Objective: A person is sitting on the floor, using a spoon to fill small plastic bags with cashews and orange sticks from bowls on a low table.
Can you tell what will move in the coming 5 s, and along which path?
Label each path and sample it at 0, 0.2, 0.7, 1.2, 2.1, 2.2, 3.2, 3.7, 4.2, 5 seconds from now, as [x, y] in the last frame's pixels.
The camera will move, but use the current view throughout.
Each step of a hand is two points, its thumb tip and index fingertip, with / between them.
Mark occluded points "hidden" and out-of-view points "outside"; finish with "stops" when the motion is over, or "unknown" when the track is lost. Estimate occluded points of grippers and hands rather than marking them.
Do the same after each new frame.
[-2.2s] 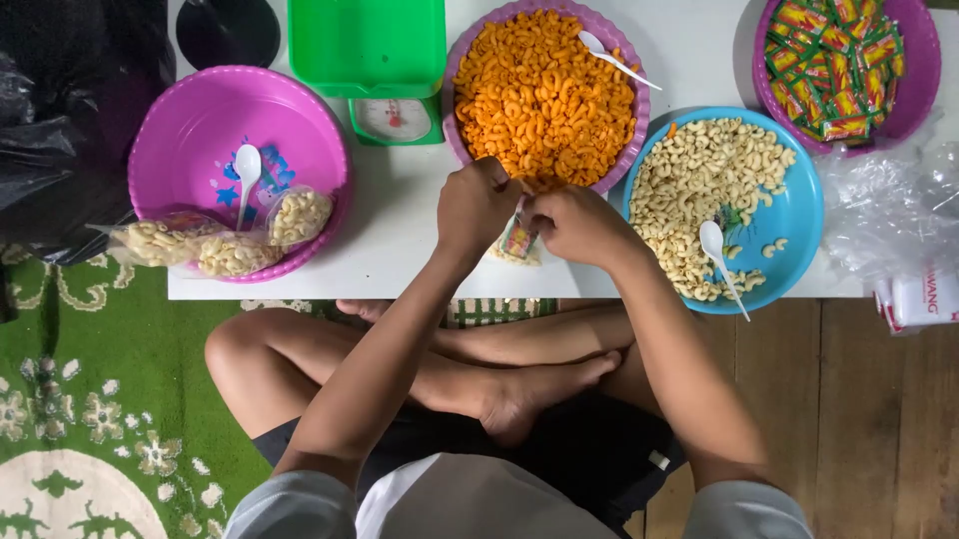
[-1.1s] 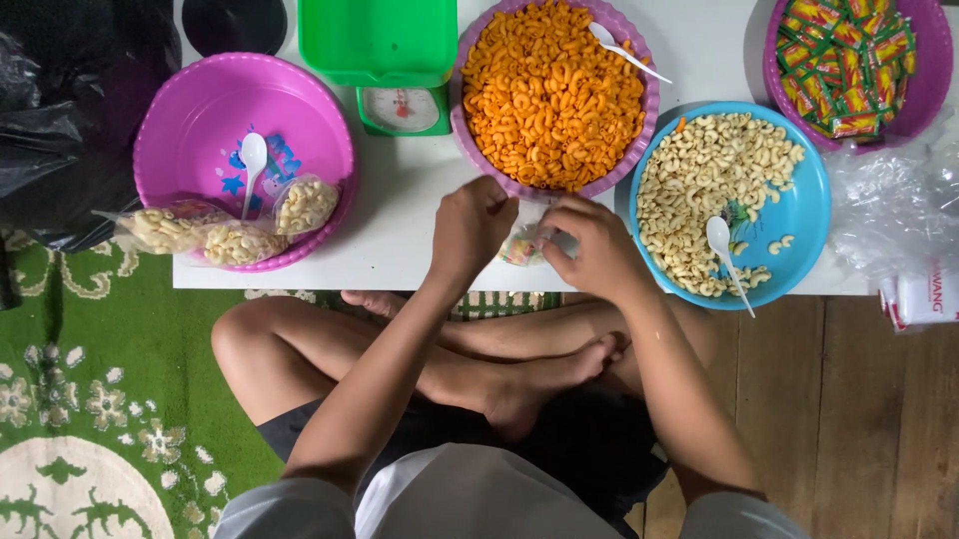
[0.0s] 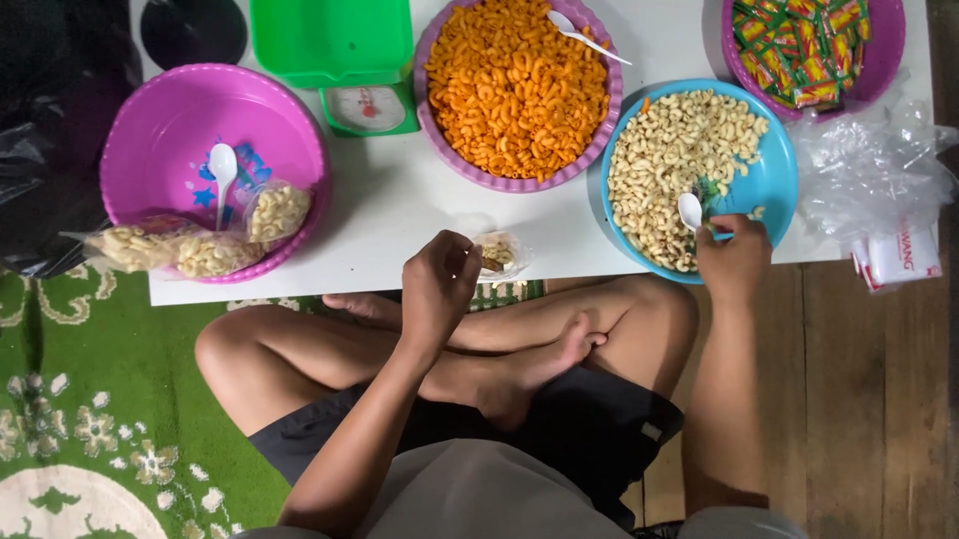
white plastic spoon: [695, 222] [699, 221] [734, 218] [692, 217] [606, 239] [558, 246] [678, 225] [686, 246] [707, 243] [524, 248]
left hand: [476, 253]/[472, 255] [476, 253]/[476, 256] [480, 249]/[482, 254] [479, 249]/[480, 253] [482, 240]/[484, 242] [483, 242]/[486, 242] [481, 238]/[484, 241] [489, 234]/[489, 243] [488, 229]/[486, 240] [483, 231]/[488, 232]
right hand: [705, 226]/[713, 222] [699, 238]/[707, 233] [731, 239]/[734, 237] [704, 234]/[692, 228] [636, 266]/[614, 261] [592, 272]/[572, 274] [691, 260]/[688, 239] [698, 251]/[688, 249] [727, 265]/[713, 258] [557, 270]/[539, 254]

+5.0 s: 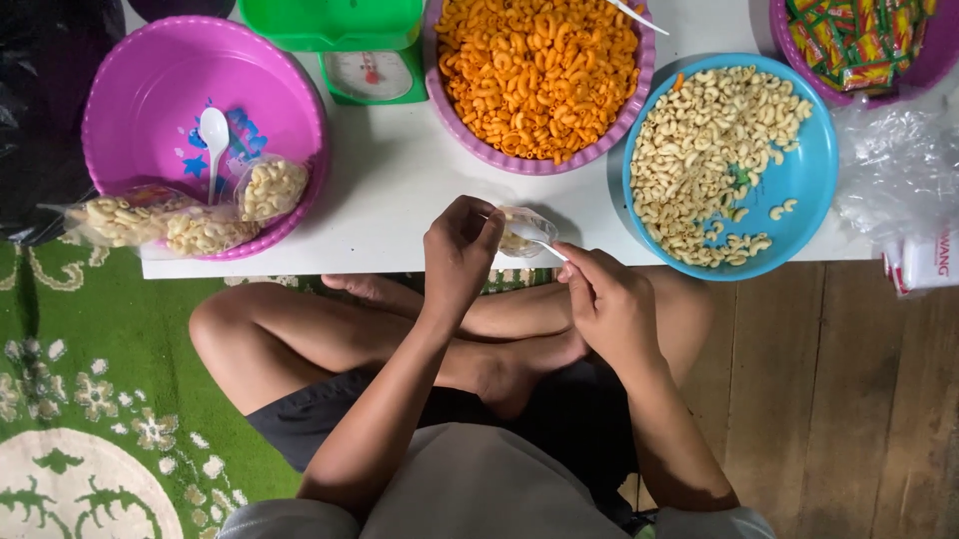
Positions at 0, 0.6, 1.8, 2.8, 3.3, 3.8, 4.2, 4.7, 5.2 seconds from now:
white plastic spoon: [539, 240] [705, 245] [690, 236] [658, 228] [737, 218] [734, 221] [631, 233] [568, 242] [738, 235]
left hand: [496, 217]/[500, 218] [500, 216]/[503, 225] [504, 212]/[503, 223] [505, 214]/[510, 216] [513, 216]/[514, 227] [510, 217]/[513, 228] [508, 220]/[515, 222] [506, 218]/[512, 222] [513, 218]/[512, 233]
right hand: [574, 264]/[555, 246] [737, 279]/[720, 257] [725, 269]/[706, 250] [683, 264]/[673, 242] [751, 249]/[740, 229] [747, 251]/[741, 238] [659, 272]/[649, 253] [610, 277]/[598, 258] [765, 262]/[746, 247]

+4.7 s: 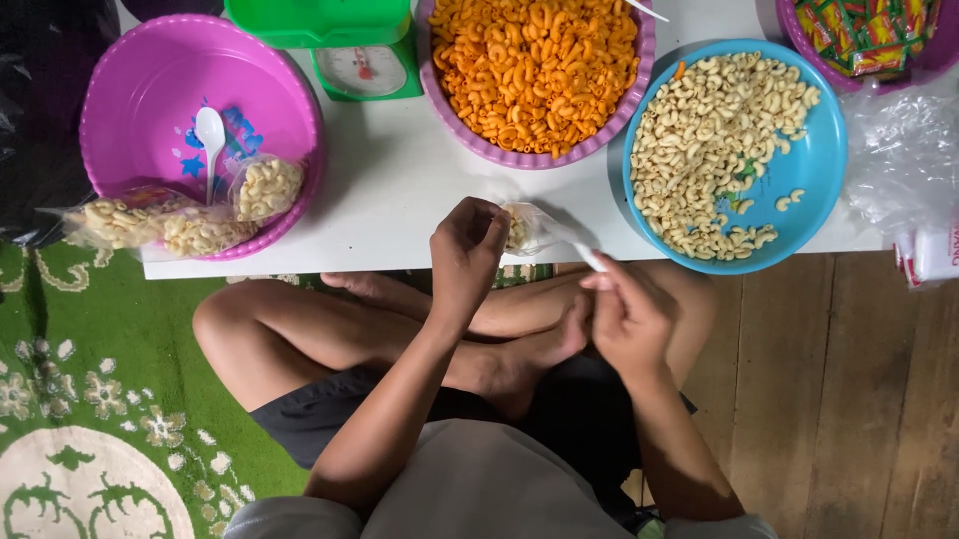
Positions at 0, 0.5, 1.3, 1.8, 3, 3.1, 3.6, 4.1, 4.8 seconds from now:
small clear plastic snack bag: [521, 228] [528, 231] [528, 231] [528, 228] [524, 226] [525, 225] [539, 254] [531, 324] [525, 354]
white plastic spoon: [566, 238] [743, 228] [736, 216] [702, 226] [733, 205] [720, 216] stops
left hand: [502, 215]/[509, 219] [509, 215]/[508, 231] [508, 218]/[508, 231] [507, 217]/[507, 228] [502, 215]/[506, 225] [505, 214]/[507, 226] [520, 243]/[521, 245] [519, 334]/[525, 310] [526, 353]/[521, 346]
right hand: [609, 274]/[595, 255] [771, 255]/[752, 240] [754, 245]/[746, 234] [730, 264]/[715, 241] [751, 239]/[741, 224] [740, 242]/[730, 234] [557, 282]/[583, 227] [550, 298]/[542, 300] [546, 341]/[540, 331]

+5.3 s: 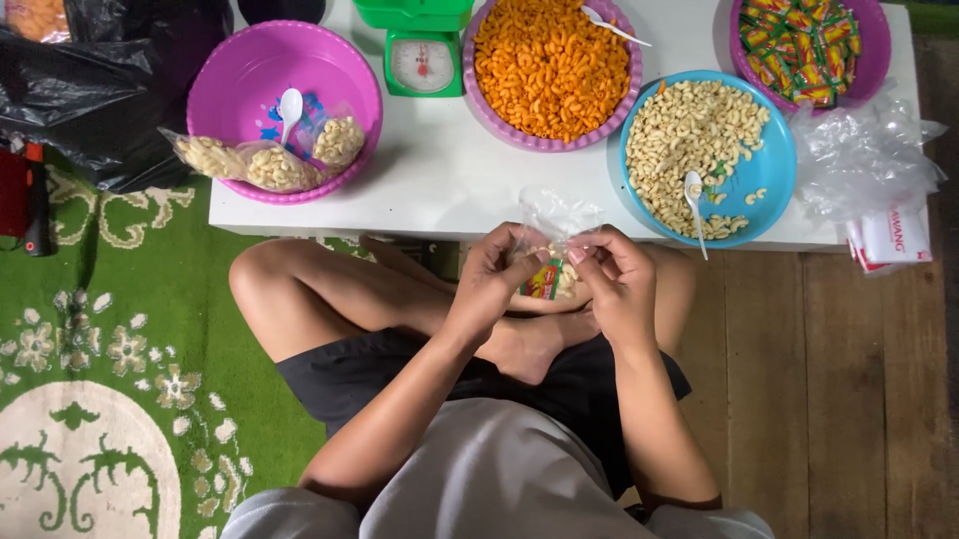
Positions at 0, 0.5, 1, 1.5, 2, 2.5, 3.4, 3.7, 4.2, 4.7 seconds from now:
small clear plastic snack bag: [554, 258] [540, 220] [578, 211] [564, 228] [555, 226] [553, 224] [540, 179] [540, 177] [550, 176] [557, 177]
left hand: [541, 252]/[541, 242] [529, 228]/[531, 217] [533, 242]/[556, 232] [552, 224]/[551, 210] [545, 220]/[548, 212] [540, 213]/[542, 207] [515, 180]/[515, 164] [519, 188]/[520, 175] [529, 170]/[527, 173] [534, 169]/[534, 171]
right hand: [570, 248]/[570, 240] [545, 259]/[567, 235] [586, 219]/[597, 194] [583, 219]/[572, 217] [572, 220]/[565, 221] [575, 214]/[568, 215] [559, 192]/[547, 170] [556, 183]/[570, 150] [652, 191]/[663, 174] [708, 219]/[713, 225]

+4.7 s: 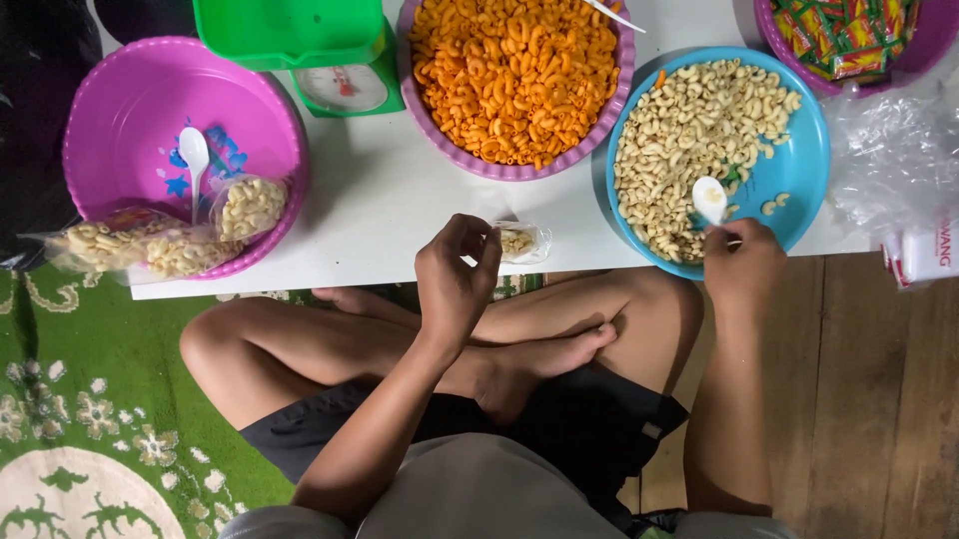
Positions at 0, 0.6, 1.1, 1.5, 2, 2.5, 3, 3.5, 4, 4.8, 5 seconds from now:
white plastic spoon: [715, 211] [712, 136] [699, 194] [714, 200] [553, 237] [628, 229] [752, 213] [739, 212] [635, 227] [659, 209] [723, 208]
right hand: [714, 224]/[720, 230] [737, 173]/[724, 142] [709, 218]/[707, 204] [724, 229]/[722, 213] [575, 268]/[564, 248] [649, 267]/[635, 242] [761, 247]/[759, 222] [746, 249]/[744, 227] [656, 266]/[650, 239] [680, 254]/[669, 229] [740, 244]/[732, 229]

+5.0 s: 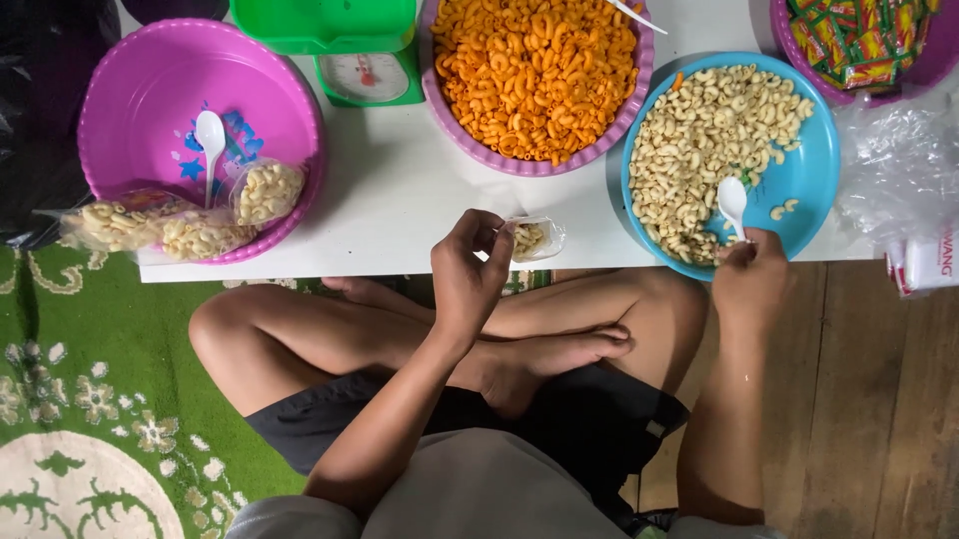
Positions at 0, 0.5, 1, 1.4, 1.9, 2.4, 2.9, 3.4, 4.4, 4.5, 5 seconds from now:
small clear plastic snack bag: [535, 238] [542, 272] [516, 316] [523, 338] [524, 359] [518, 349] [526, 343] [525, 335] [519, 323] [519, 321] [520, 311]
white plastic spoon: [734, 211] [729, 232] stops
left hand: [508, 228]/[505, 236] [515, 259]/[512, 265] [517, 310]/[514, 296] [528, 336]/[529, 322] [512, 339]/[519, 346] [490, 332]/[508, 353] [513, 333]/[523, 332] [508, 325]/[521, 327] [502, 316]/[515, 320] [504, 312]/[517, 317] [502, 304]/[513, 311]
right hand: [751, 247]/[742, 233] [540, 294]/[574, 226] [536, 300]/[529, 301] [538, 320]/[531, 319] [546, 334]/[536, 337] [546, 335]/[535, 352] [568, 330]/[557, 368] [535, 334]/[533, 338] [527, 322]/[526, 324] [527, 319]/[527, 321] [539, 303]/[527, 304]

